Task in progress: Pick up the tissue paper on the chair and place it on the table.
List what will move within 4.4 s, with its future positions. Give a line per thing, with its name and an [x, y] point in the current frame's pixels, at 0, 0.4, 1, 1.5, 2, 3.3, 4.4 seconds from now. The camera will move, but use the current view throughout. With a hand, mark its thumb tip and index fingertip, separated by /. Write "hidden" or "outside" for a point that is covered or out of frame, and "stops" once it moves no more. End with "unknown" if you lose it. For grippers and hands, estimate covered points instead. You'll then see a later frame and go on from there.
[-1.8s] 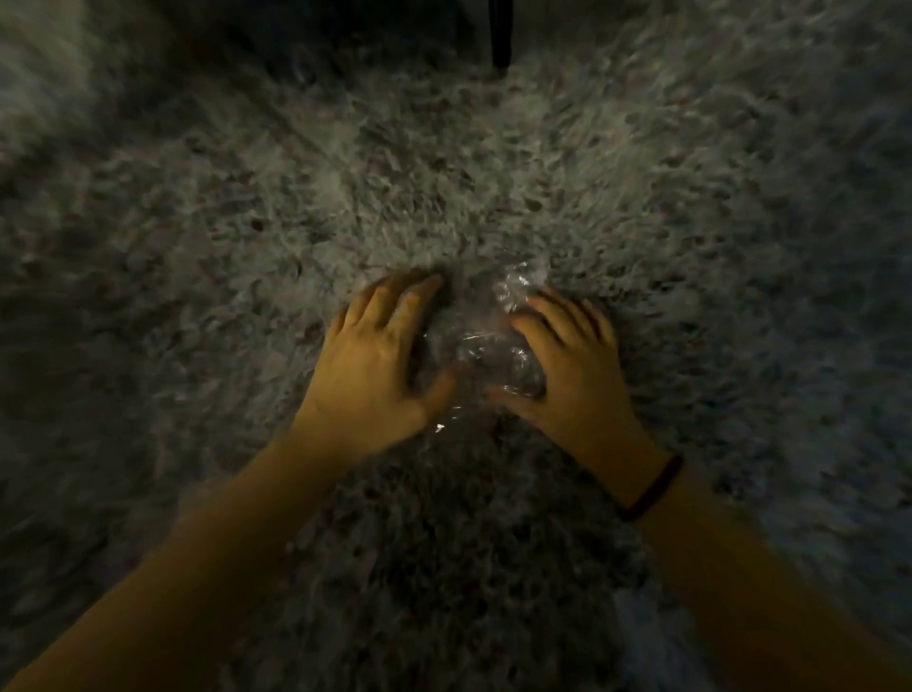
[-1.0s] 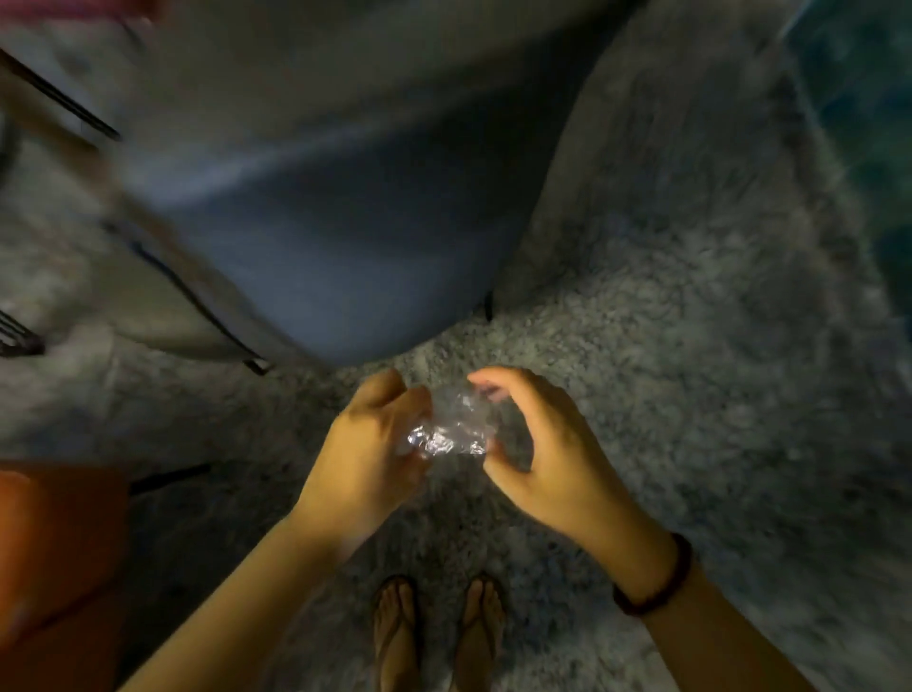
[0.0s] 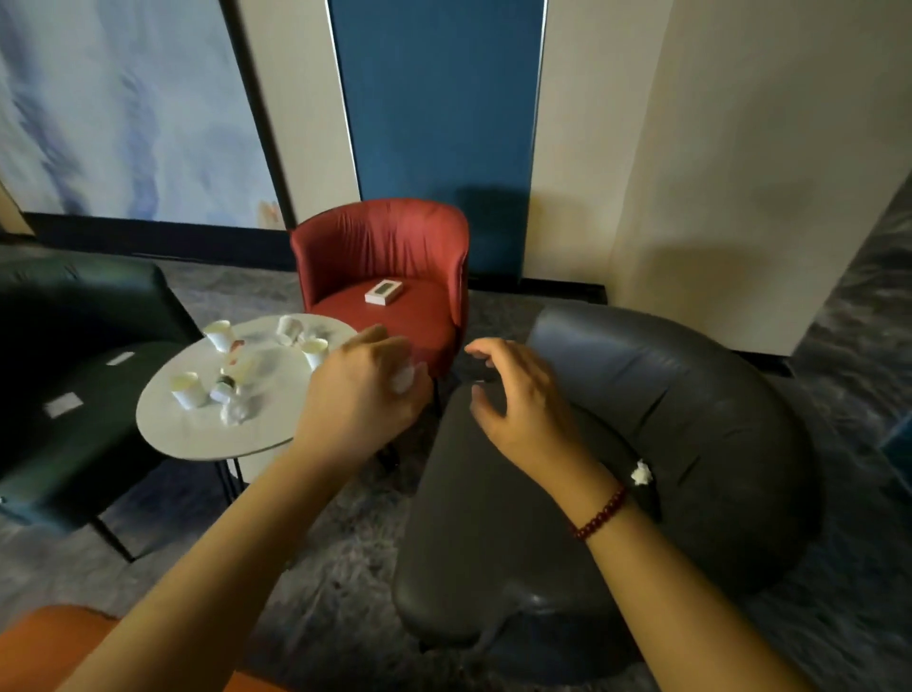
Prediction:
clear plastic wrapper: [405, 378] [512, 329] [556, 397] [553, 470] hidden [543, 451] hidden
flat white tissue sheet: [592, 486] [592, 486] [592, 486] [586, 476] [561, 435] [586, 447] [462, 418]
small crumpled white tissue: [641, 472] [641, 472] [641, 472] [641, 472] [641, 472] [639, 471] [492, 412]
left hand: [421, 366]/[388, 389] [510, 327]/[514, 319] [554, 396]/[564, 374] [552, 475]/[556, 445] [570, 455]/[560, 414] [586, 447]/[588, 455] [489, 412]/[486, 425]
right hand: [471, 388]/[469, 352] [564, 361]/[568, 333] [582, 399]/[587, 383] [573, 495]/[584, 468] [551, 443]/[561, 446] [632, 484]/[633, 472] [499, 415]/[499, 403]

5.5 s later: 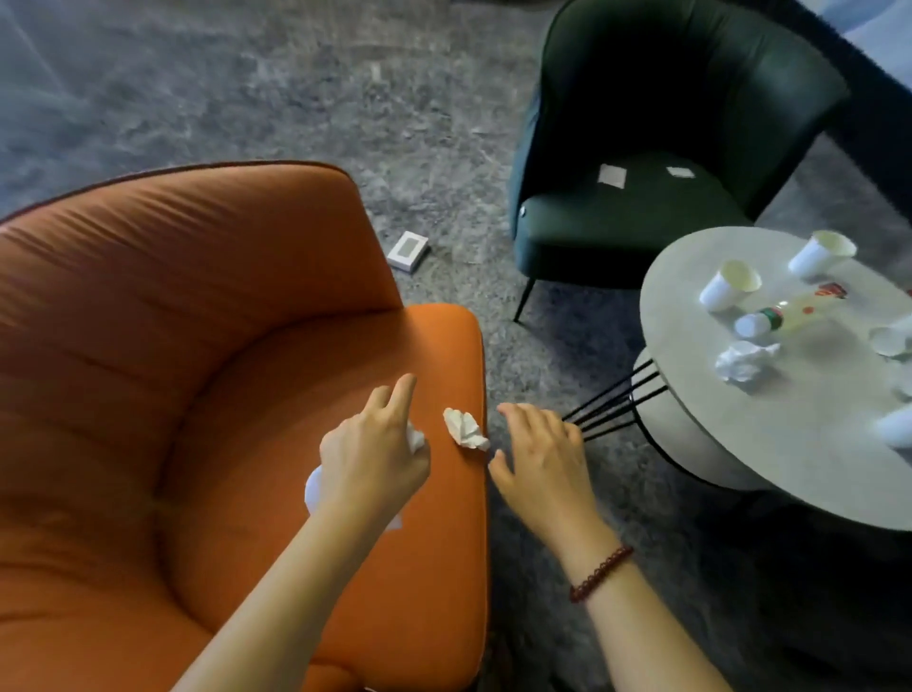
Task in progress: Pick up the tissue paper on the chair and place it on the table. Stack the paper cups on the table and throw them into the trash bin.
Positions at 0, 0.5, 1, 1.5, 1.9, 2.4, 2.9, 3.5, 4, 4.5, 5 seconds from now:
flat white tissue sheet: [315, 489] [371, 459] [395, 475] [391, 442] [410, 390] [629, 247] [756, 269] [694, 366] [779, 305] [844, 312] [871, 310]
small crumpled white tissue: [415, 438] [427, 405] [438, 423] [440, 390] [482, 342] hidden hidden hidden hidden hidden hidden
twisted white tissue: [465, 429] [465, 429] [452, 439] [419, 386] hidden hidden hidden hidden hidden hidden hidden
crumpled white tissue ball: [744, 361] [744, 361] [744, 361] [744, 361] [744, 361] [744, 361] [744, 361] [746, 348] [855, 331] [910, 337] outside
loosely crumpled white tissue: [902, 378] [902, 378] [902, 378] [902, 378] [902, 378] [902, 378] [902, 378] [902, 378] [902, 378] [886, 385] [904, 351]
left hand: [411, 417]/[408, 356] [430, 406]/[407, 362] [438, 432]/[415, 396] [441, 408]/[422, 367] [474, 369]/[468, 357] [734, 225]/[727, 229] [851, 257]/[841, 264] [761, 373]/[773, 339] [863, 313]/[848, 318] outside outside
right hand: [497, 458]/[501, 414] [459, 420]/[446, 385] [457, 436]/[449, 425] [441, 389]/[420, 357] [495, 330]/[491, 326] [802, 261]/[799, 259] [890, 308]/[904, 290] [841, 347]/[852, 333] [902, 325]/outside outside outside

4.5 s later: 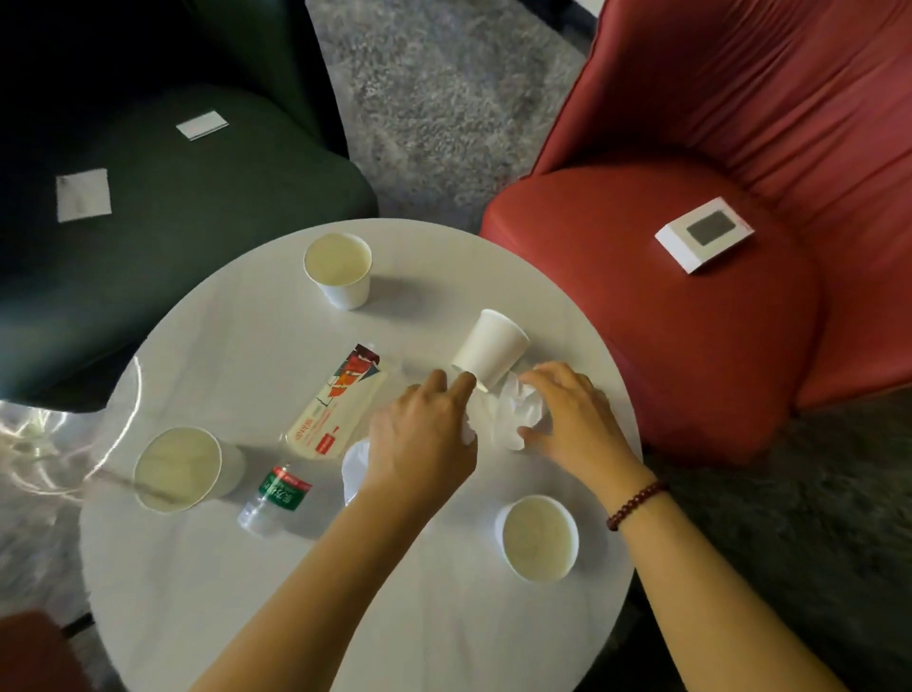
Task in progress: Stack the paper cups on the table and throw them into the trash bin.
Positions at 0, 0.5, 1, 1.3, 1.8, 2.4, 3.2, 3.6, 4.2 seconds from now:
clear plastic wrapper: hidden hidden hidden hidden hidden hidden [216, 466] [145, 521] [163, 507]
flat white tissue sheet: [355, 469] [382, 451] [301, 482] [156, 510] outside [61, 602] [133, 434] [47, 495] [67, 473]
loosely crumpled white tissue: [516, 411] [506, 374] [407, 393] [288, 393] hidden hidden hidden [199, 397] [226, 383]
white paper cup: [490, 348] [490, 348] [490, 348] [470, 338] [468, 322] [342, 231] [340, 245] [261, 309] [263, 334]
white paper cup: [339, 268] [339, 268] [339, 268] [339, 268] [339, 268] [339, 268] [309, 269] [242, 331] hidden
white paper cup: [187, 468] [187, 468] [187, 468] [187, 468] [201, 462] [223, 442] [287, 338] [272, 356] [272, 356]
left hand: [468, 404]/[473, 359] [484, 392]/[489, 314] [398, 412]/[395, 375] [307, 388]/[278, 407] [192, 458]/[115, 386] [217, 454]/[152, 401] [279, 352]/[217, 271] [212, 384]/[144, 312] [231, 373]/[176, 298]
right hand: [520, 427]/[520, 379] [494, 389]/[503, 348] [473, 381]/[466, 337] [470, 349]/[488, 288] [462, 325]/[458, 284] [330, 272]/[306, 231] [322, 301]/[312, 267] [254, 365]/[233, 338] [263, 377]/[257, 336]

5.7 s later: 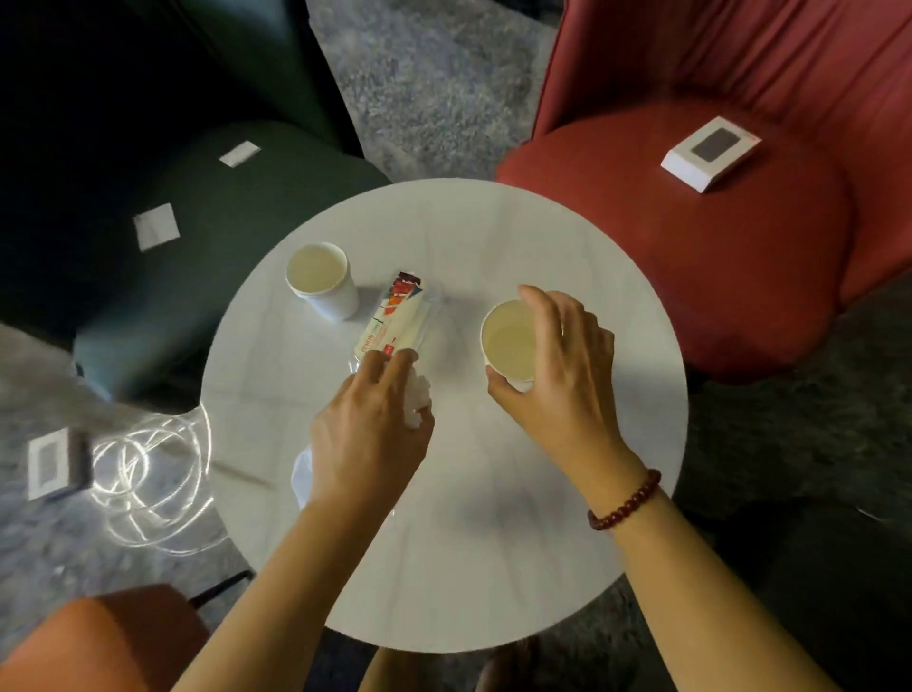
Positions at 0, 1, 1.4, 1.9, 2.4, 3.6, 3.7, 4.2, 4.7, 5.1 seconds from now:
flat white tissue sheet: [304, 477] [196, 368] [195, 360] [358, 275] hidden hidden hidden hidden hidden hidden
loosely crumpled white tissue: [416, 395] [283, 306] [285, 302] [456, 124] hidden hidden hidden hidden hidden hidden
white paper cup: [513, 342] [296, 261] [302, 258] [576, 84] hidden hidden hidden hidden hidden hidden
left hand: [420, 422]/[410, 375] [307, 299]/[275, 256] [290, 300]/[278, 262] [435, 116]/[441, 99] unknown
right hand: [486, 376]/[523, 290] [286, 293]/[303, 232] [293, 290]/[308, 226] [512, 157]/[614, 21] unknown

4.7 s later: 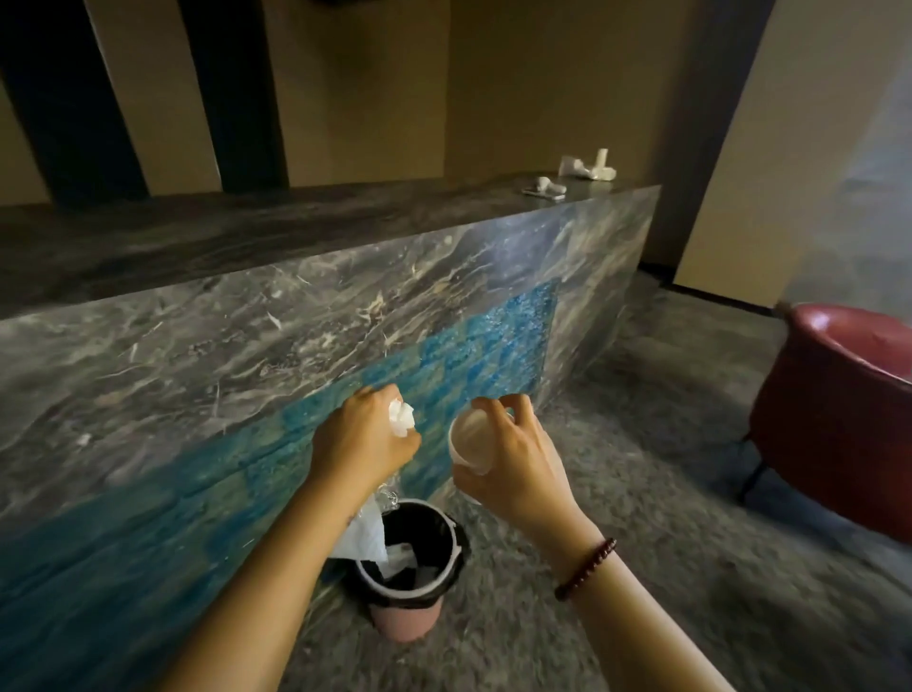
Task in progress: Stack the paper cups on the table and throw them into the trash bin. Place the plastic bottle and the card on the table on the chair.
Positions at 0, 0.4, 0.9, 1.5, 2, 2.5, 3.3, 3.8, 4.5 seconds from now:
clear plastic wrapper: [388, 494] [393, 424] [393, 525] [410, 526] [417, 515] [417, 515] hidden hidden hidden
flat white tissue sheet: [363, 535] [383, 448] [398, 515] hidden hidden hidden hidden hidden hidden
loosely crumpled white tissue: [402, 417] [389, 385] [393, 482] [404, 496] [408, 496] [408, 496] hidden hidden hidden
white paper cup: [475, 439] [438, 397] [424, 501] hidden hidden hidden hidden hidden hidden
left hand: [413, 427]/[400, 412] [394, 389]/[385, 380] [407, 492]/[389, 479] [406, 493]/[397, 492] [410, 489]/[405, 485] [494, 389]/[500, 384] unknown
right hand: [448, 467]/[470, 401] [424, 411]/[436, 376] [411, 511]/[426, 489] [413, 521]/[427, 497] [415, 510]/[428, 487] [505, 400]/[520, 401] unknown

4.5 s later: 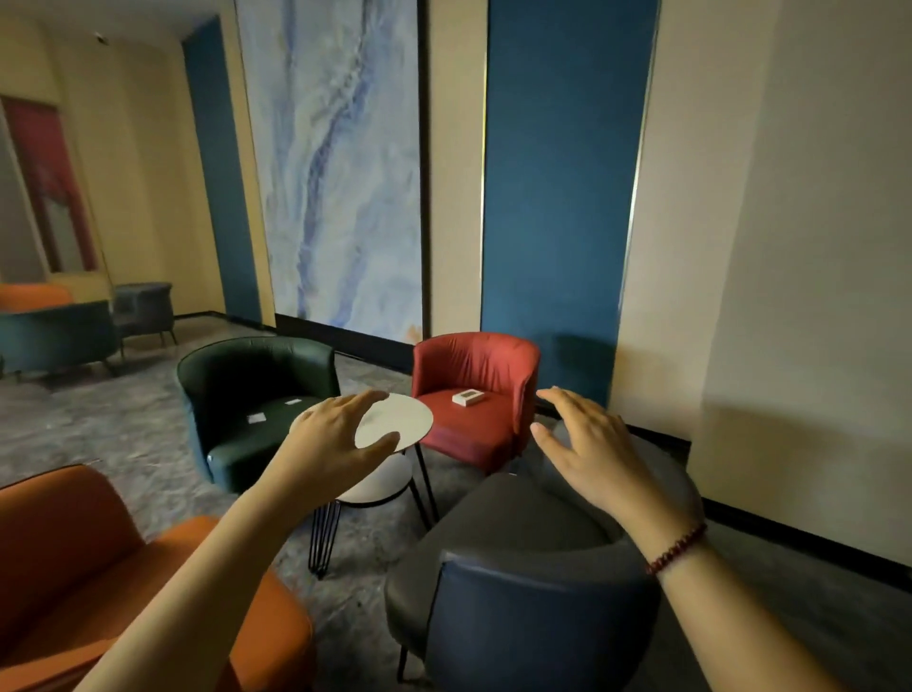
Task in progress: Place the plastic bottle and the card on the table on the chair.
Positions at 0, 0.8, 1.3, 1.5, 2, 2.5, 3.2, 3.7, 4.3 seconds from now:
clear plastic water bottle: [342, 414] [342, 414] [342, 414] [342, 414] [342, 414] [343, 410] [334, 399] [302, 357] [240, 357]
left hand: [402, 433]/[389, 389] [239, 424]/[217, 424] [199, 405]/[183, 407] [231, 381]/[220, 388] [310, 353]/[304, 353] [342, 401]/[335, 400] [334, 376]/[316, 367] [311, 346]/[295, 342] [252, 339]/[242, 340]
right hand: [530, 417]/[535, 380] [296, 418]/[294, 414] [240, 400]/[239, 400] [271, 382]/[271, 379] [335, 353]/[336, 353] [345, 403]/[339, 391] [334, 394]/[336, 388] [309, 352]/[308, 358] [256, 335]/[258, 341]

